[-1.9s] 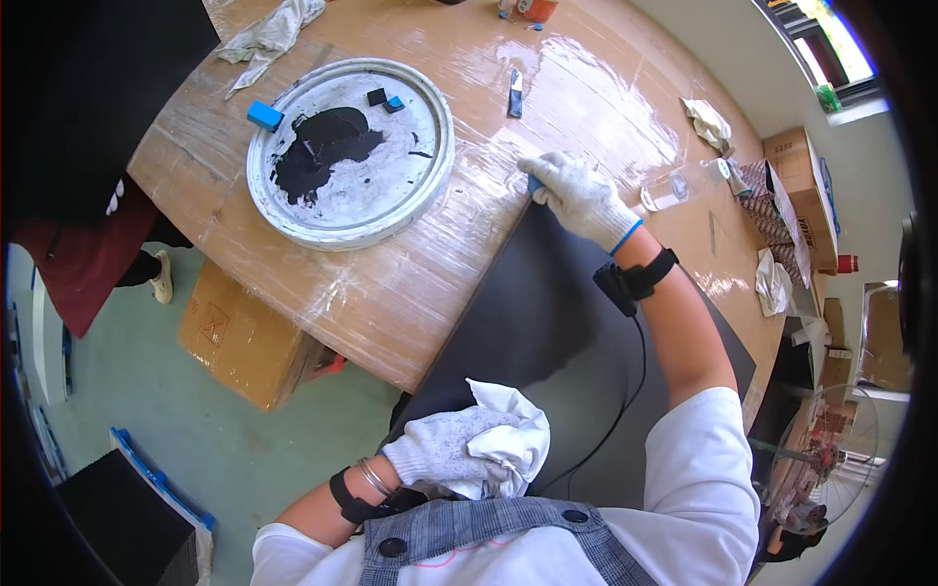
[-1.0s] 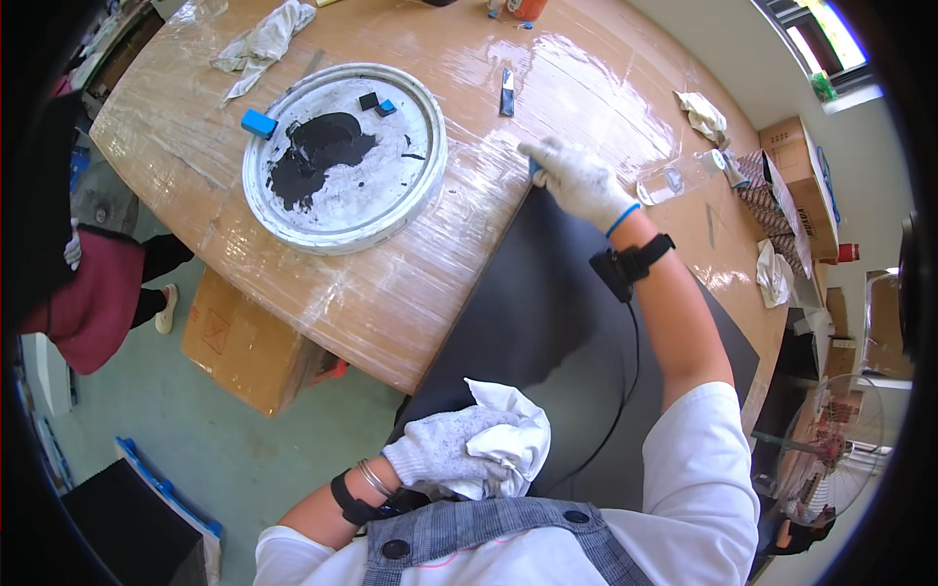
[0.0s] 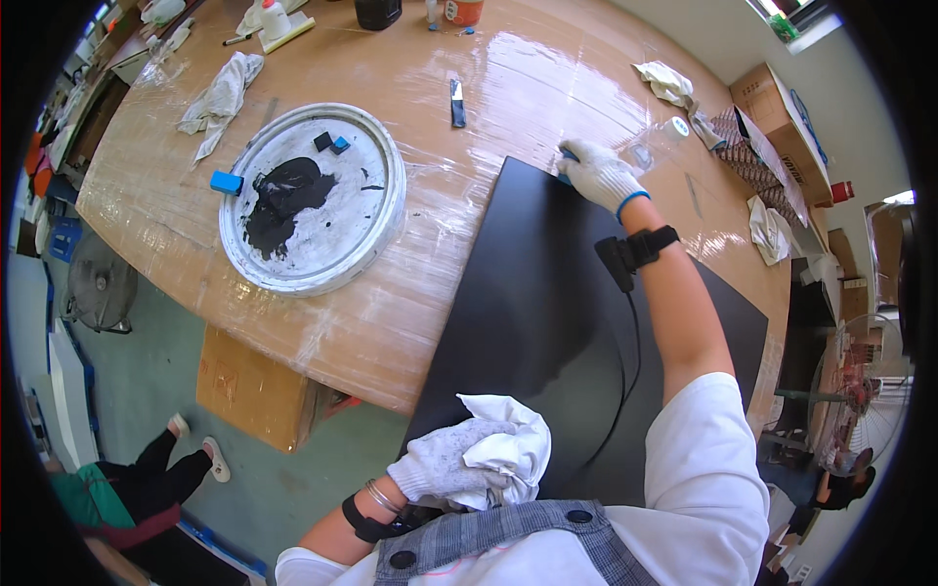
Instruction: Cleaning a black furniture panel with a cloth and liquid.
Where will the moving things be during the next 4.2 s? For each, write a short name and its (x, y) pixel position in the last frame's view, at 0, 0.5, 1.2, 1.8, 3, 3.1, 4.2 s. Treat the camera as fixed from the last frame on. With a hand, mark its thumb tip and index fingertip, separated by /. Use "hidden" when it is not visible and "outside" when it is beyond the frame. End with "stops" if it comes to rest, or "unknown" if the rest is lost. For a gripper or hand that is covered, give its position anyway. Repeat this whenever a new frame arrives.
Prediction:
small blue sanding block: (566, 163) (556, 161) (630, 203) (659, 219) (687, 243) (683, 240) (726, 274)
crumpled white cloth: (507, 447) (502, 448) (503, 449) (502, 451) (641, 368) stops
left hand: (508, 483)/(517, 432) (503, 479)/(511, 430) (501, 480)/(513, 434) (496, 484)/(510, 436) (636, 396)/(642, 354) (636, 389)/(643, 350) (643, 381)/(648, 351)
right hand: (564, 162)/(566, 151) (556, 162)/(558, 146) (632, 200)/(633, 191) (658, 215)/(660, 208) (702, 249)/(695, 238) (694, 245)/(687, 234) (733, 279)/(730, 269)

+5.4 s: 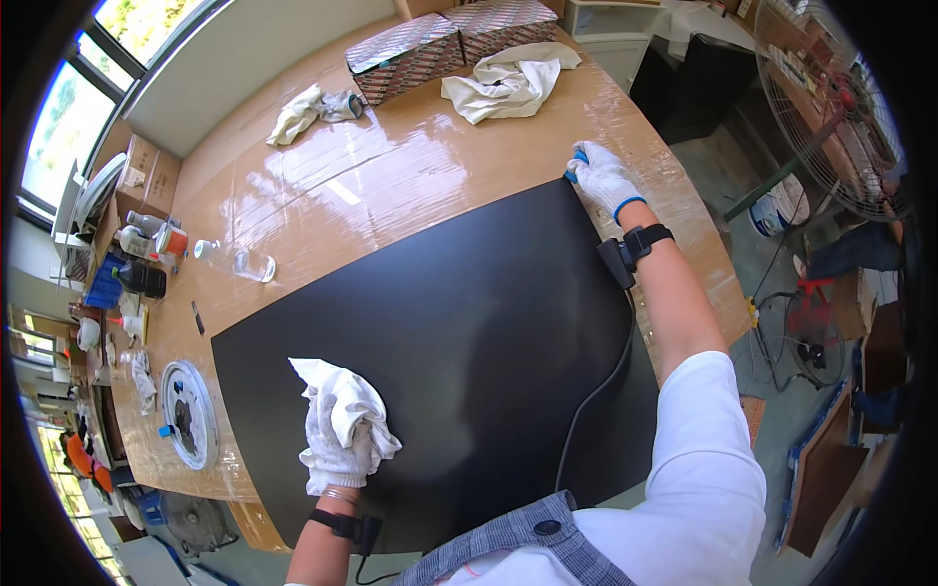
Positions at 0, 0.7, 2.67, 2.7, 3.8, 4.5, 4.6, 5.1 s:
small blue sanding block: (576, 164) (590, 194) (650, 331) (653, 339) (654, 351) (677, 441) (683, 438) (683, 428)
crumpled white cloth: (349, 412) (347, 415) (344, 401) (344, 401) (342, 396) stops
left hand: (363, 417)/(333, 394) (359, 418)/(333, 393) (350, 407)/(318, 384) (349, 406)/(317, 383) (351, 399)/(322, 375) (351, 393)/(332, 371) stops
right hand: (573, 163)/(577, 151) (586, 187)/(591, 176) (653, 336)/(656, 316) (656, 343)/(658, 322) (657, 353)/(661, 336) (679, 437)/(690, 417) (680, 438)/(692, 420) (680, 429)/(695, 411)

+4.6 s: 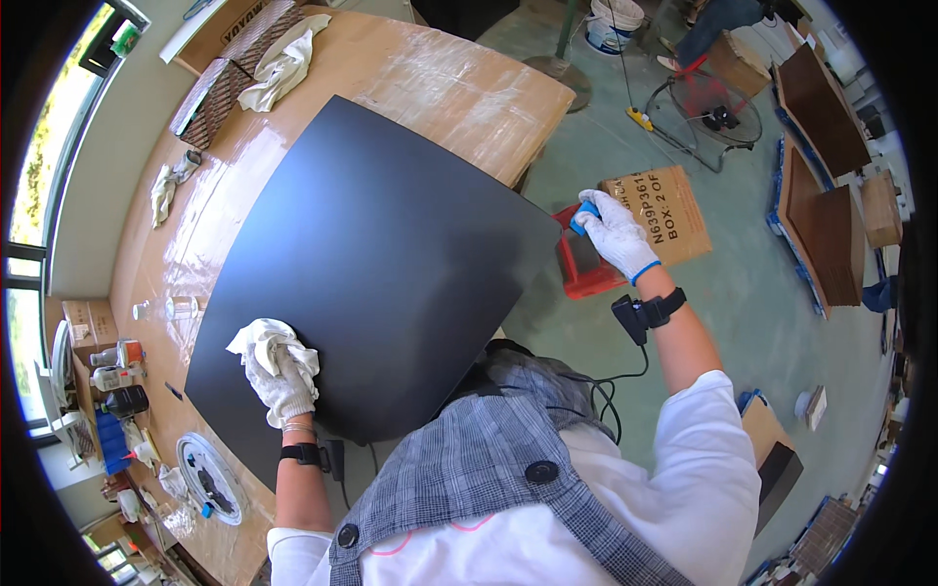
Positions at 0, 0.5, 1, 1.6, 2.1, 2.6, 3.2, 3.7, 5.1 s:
small blue sanding block: (583, 218) (573, 209) (576, 221) (567, 254) (564, 252) (551, 273) (520, 308) (580, 224) (485, 339)
crumpled white cloth: (277, 355) (277, 353) (277, 351) (275, 348) (276, 347) (284, 348) (319, 382) (351, 447) (415, 538)
left hand: (280, 346)/(261, 342) (278, 342)/(260, 339) (279, 342)/(260, 337) (280, 342)/(257, 337) (280, 341)/(254, 338) (287, 343)/(262, 334) (328, 383)/(290, 369) (364, 455)/(328, 445) (410, 540)/(388, 539)
right hand: (577, 218)/(581, 199) (568, 209)/(575, 189) (574, 222)/(586, 200) (562, 254)/(577, 232) (559, 255)/(577, 234) (542, 279)/(559, 257) (511, 314)/(526, 293) (566, 232)/(582, 207) (479, 345)/(481, 325)

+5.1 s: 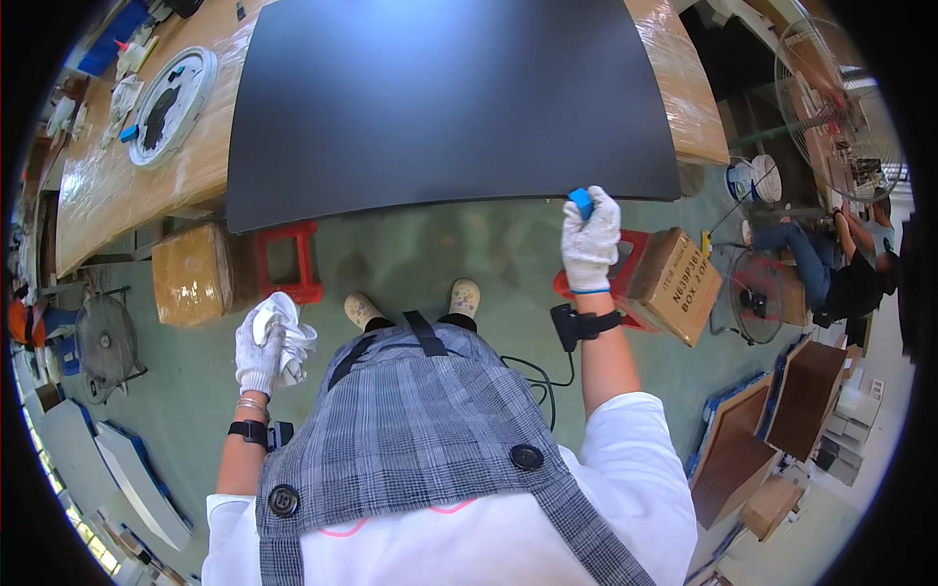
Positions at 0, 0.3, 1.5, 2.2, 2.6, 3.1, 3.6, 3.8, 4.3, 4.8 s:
small blue sanding block: (580, 202) (498, 201) (402, 210) (261, 234) (249, 239) (239, 240) (260, 224) (238, 240) (261, 237) (291, 230)
crumpled white cloth: (284, 334) (281, 334) (276, 352) (260, 363) (264, 372) (263, 369) (271, 347) (276, 344) (278, 355) (265, 353)
left hand: (280, 331)/(257, 312) (277, 329)/(255, 310) (265, 345)/(252, 340) (248, 358)/(238, 355) (252, 367)/(244, 365) (251, 365)/(243, 365) (259, 345)/(251, 342) (262, 340)/(258, 337) (264, 349)/(259, 347) (249, 339)/(243, 338)
right hand: (568, 202)/(591, 190) (500, 207)/(518, 187) (415, 213)/(417, 190) (286, 232)/(278, 210) (274, 234)/(264, 213) (265, 233)/(253, 212) (293, 217)/(279, 193) (269, 230)/(254, 208) (293, 228)/(279, 208) (320, 233)/(312, 211)

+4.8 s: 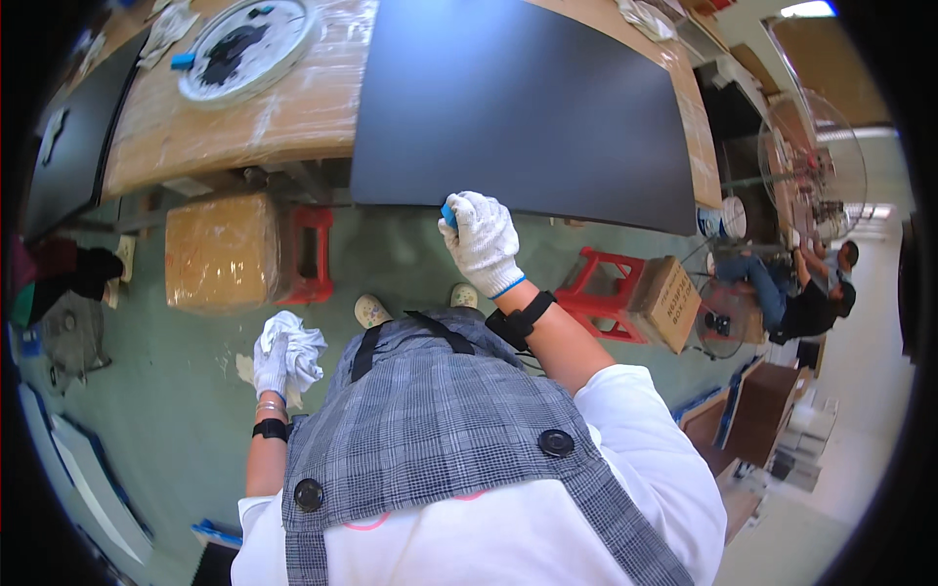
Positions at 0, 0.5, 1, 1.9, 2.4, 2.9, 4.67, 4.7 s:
small blue sanding block: (448, 214) (595, 226) (679, 245) (368, 72) (337, 37) (321, 40) stops
crumpled white cloth: (298, 352) (327, 316) (346, 297) (270, 299) (279, 344) (221, 204) (424, 125) (423, 125)
left hand: (283, 336)/(268, 334) (324, 297)/(313, 287) (342, 272)/(332, 259) (256, 296)/(247, 296) (263, 342)/(259, 336) (208, 215)/(205, 188) (448, 122)/(427, 109) (447, 122)/(426, 108)
right hand: (447, 223)/(453, 200) (584, 230)/(597, 218) (673, 239)/(683, 236) (369, 83)/(383, 60) (327, 53)/(348, 33) (283, 94)/(284, 60) outside outside

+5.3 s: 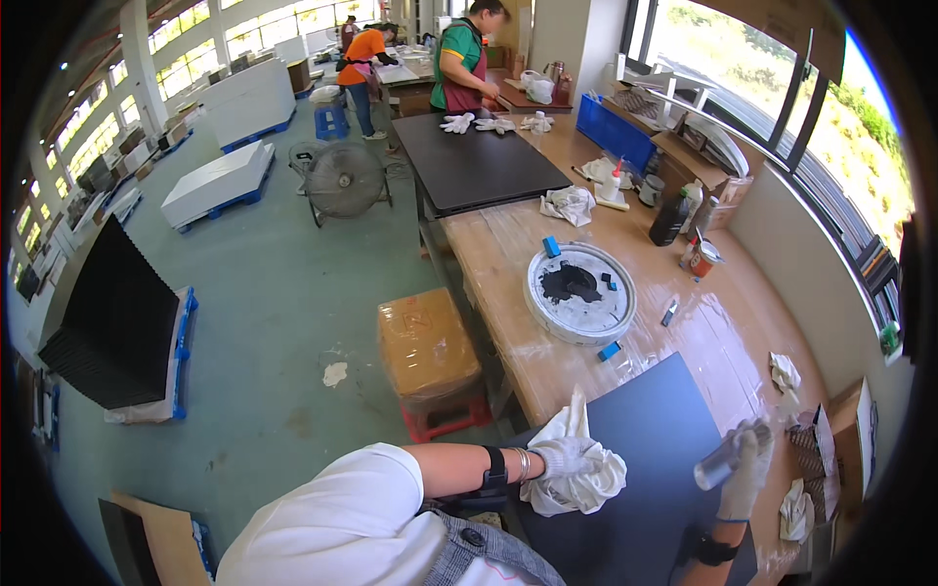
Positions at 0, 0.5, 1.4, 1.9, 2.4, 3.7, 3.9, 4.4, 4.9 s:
crumpled white cloth: (577, 469) (555, 470) (551, 473) (566, 473) (523, 461) (436, 476) (441, 452) (478, 430) (487, 423)
clear plastic bottle with white cap: (724, 460) (610, 481) (612, 471) (662, 476) (757, 418) (753, 405) stops
left hand: (598, 464)/(594, 460) (569, 443)/(572, 426) (555, 440)/(563, 434) (561, 445)/(574, 435) (519, 426)/(523, 423) (454, 450)/(466, 454) (465, 441)/(470, 444) (503, 452)/(507, 447) (510, 449)/(520, 439)
right hand: (748, 431)/(756, 419) (590, 510)/(641, 473) (616, 503)/(640, 455) (645, 481)/(677, 457) (739, 397)/(760, 398) (454, 493)/(489, 469) (548, 481)/(571, 460) (576, 472)/(593, 452) (576, 474)/(590, 453)

